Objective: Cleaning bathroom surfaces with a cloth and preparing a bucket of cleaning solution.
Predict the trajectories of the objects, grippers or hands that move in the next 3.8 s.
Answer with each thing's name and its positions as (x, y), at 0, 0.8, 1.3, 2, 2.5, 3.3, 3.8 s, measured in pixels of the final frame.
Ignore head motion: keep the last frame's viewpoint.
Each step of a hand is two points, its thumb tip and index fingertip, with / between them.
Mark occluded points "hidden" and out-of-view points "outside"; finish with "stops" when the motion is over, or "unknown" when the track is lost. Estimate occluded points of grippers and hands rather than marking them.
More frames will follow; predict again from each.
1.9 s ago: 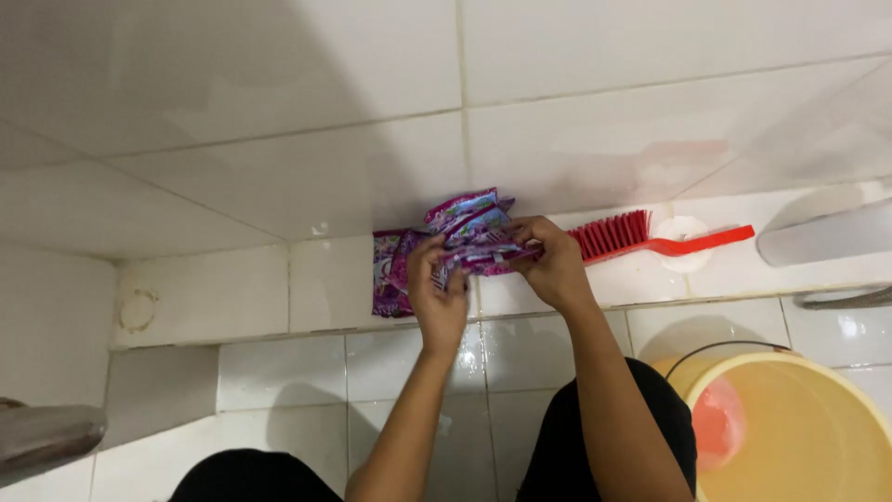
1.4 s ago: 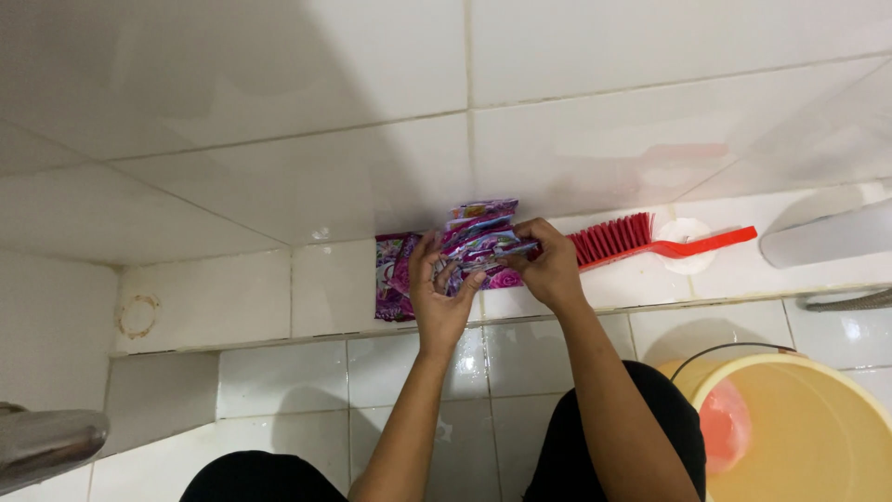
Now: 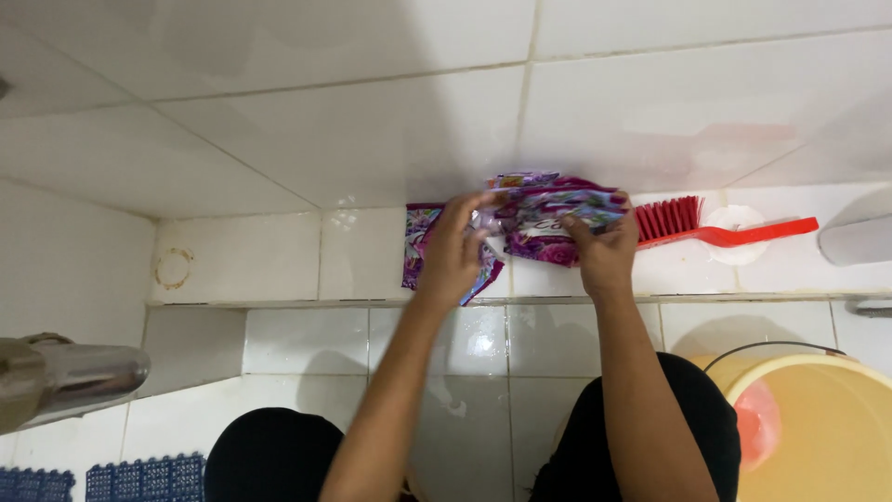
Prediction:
bunch of magenta Calla sachets: (560, 223) (597, 208) (481, 256) (329, 268) (240, 251) (164, 202) (137, 200)
magenta Calla sachet: (478, 258) (427, 233) (408, 226) (204, 296) (120, 257) (41, 232) (42, 240)
left hand: (491, 230)/(479, 180) (407, 231)/(404, 225) (390, 216)/(388, 211) (177, 298)/(179, 298) (109, 261)/(108, 261) (65, 240)/(68, 236) (62, 255)/(69, 247)
right hand: (565, 216)/(593, 194) (601, 204)/(626, 189) (476, 253)/(484, 223) (311, 274)/(319, 242) (198, 251)/(212, 229) (147, 247)/(146, 204) (155, 261)/(146, 206)

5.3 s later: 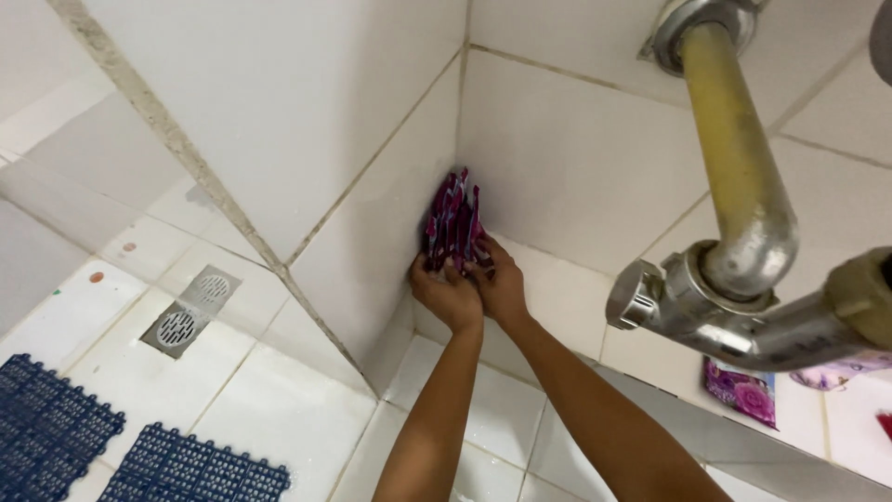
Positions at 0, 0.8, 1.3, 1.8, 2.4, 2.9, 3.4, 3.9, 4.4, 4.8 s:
magenta Calla sachet: (740, 388) (753, 366) (675, 373) (518, 238) (476, 236) (481, 250) (472, 241) (474, 247) (467, 262) (467, 262)
left hand: (447, 260)/(427, 253) (650, 383)/(631, 363) (678, 357)/(666, 371) (519, 249)/(514, 242) (475, 251)/(458, 234) (473, 263)/(456, 259) (463, 250)/(448, 251) (455, 252)/(432, 250) (567, 296)/(562, 270) (755, 382)/(787, 336)
right hand: (467, 263)/(481, 233) (683, 400)/(706, 357) (715, 430)/(703, 401) (582, 340)/(580, 316) (489, 315)/(496, 269) (487, 295)/(498, 257) (475, 298)/(486, 255) (484, 319)/(499, 262) (638, 341)/(675, 275) (848, 397)/outside

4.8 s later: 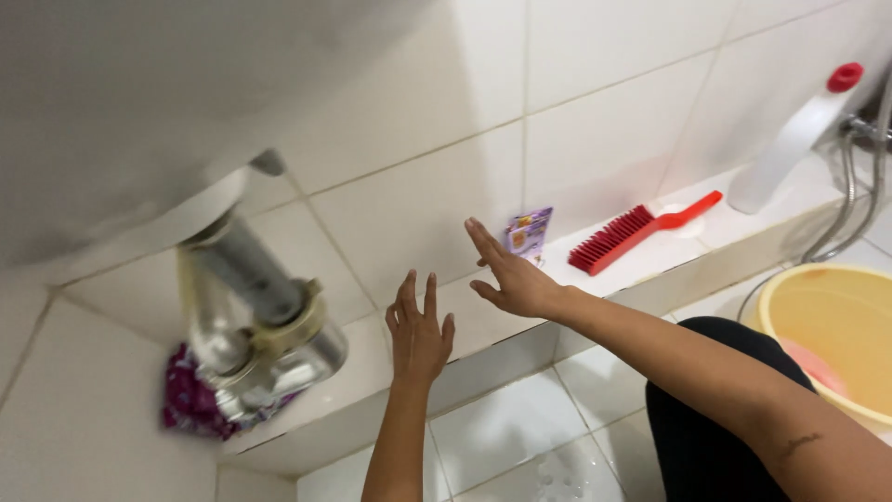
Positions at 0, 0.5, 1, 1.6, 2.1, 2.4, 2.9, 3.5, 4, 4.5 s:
lilac Downy sachets: (527, 234) (524, 242) (511, 255) (498, 254) (478, 272) (480, 279) (485, 271) (485, 261) (474, 270) (433, 306)
left hand: (449, 313)/(432, 276) (522, 270)/(491, 248) (508, 245)/(499, 242) (490, 235)/(486, 240) (485, 256)/(472, 252) (452, 259)/(460, 264) (474, 266)/(469, 253) (435, 252)/(449, 251) (468, 257)/(465, 256) (400, 301)/(403, 305)
right hand: (473, 287)/(470, 223) (562, 219)/(556, 201) (529, 253)/(532, 242) (506, 267)/(503, 265) (494, 273)/(496, 242) (493, 274)/(487, 265) (493, 261)/(490, 259) (506, 239)/(498, 231) (476, 261)/(482, 249) (450, 301)/(442, 300)

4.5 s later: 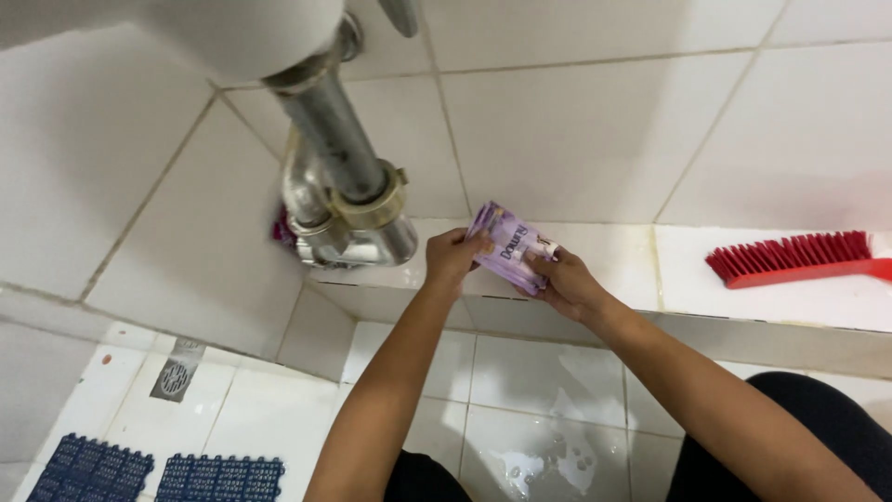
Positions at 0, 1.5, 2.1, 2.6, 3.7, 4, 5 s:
lilac Downy sachets: (511, 248) (330, 196) (338, 206) (330, 211) stops
red scrub brush: (829, 264) (829, 264) (829, 264) (829, 264) (809, 318) outside outside
left hand: (482, 230)/(484, 234) (289, 212)/(287, 206) (297, 233)/(278, 213) (434, 248)/(428, 254) (828, 254)/(833, 243) outside outside
right hand: (529, 253)/(522, 247) (335, 244)/(327, 203) (333, 239)/(348, 200) (444, 254)/(447, 238) outside outside outside

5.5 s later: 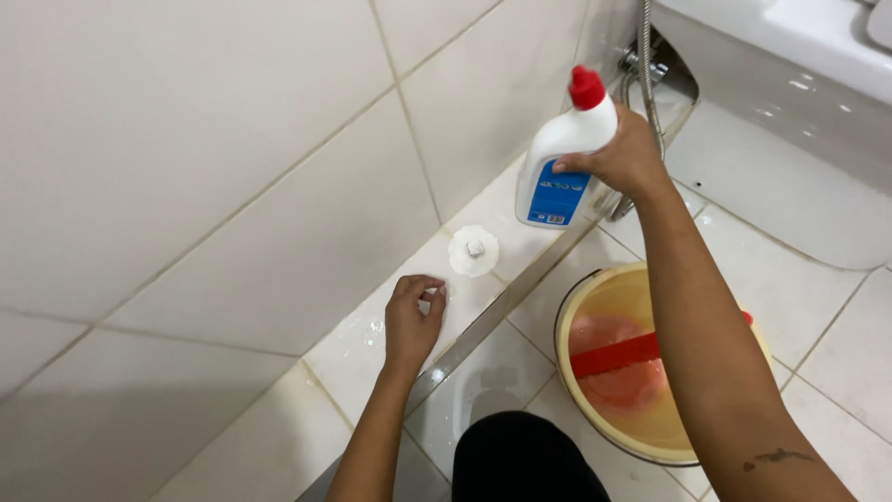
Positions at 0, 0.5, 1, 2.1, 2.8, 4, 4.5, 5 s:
white cleaner bottle with red cap: (563, 156) (467, 244) (382, 297) hidden hidden outside outside outside
left hand: (442, 294)/(442, 289) (463, 317)/(418, 273) (446, 324)/(336, 311) unknown
right hand: (553, 174)/(578, 112) (444, 253)/(476, 212) (358, 320)/(394, 276) unknown

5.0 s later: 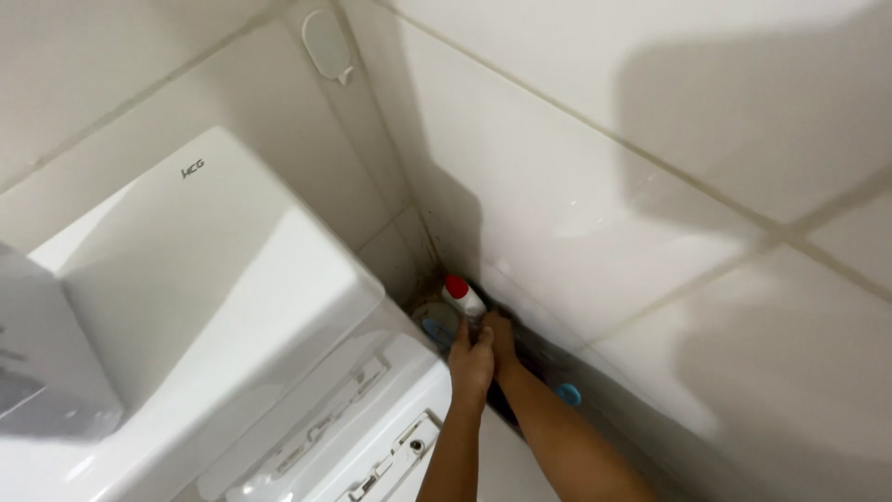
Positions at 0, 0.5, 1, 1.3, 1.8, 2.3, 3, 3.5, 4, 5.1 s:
left hand: (485, 325)/(462, 318) (470, 409)/(454, 381) outside unknown
right hand: (474, 327)/(476, 322) (482, 393)/(487, 372) outside unknown

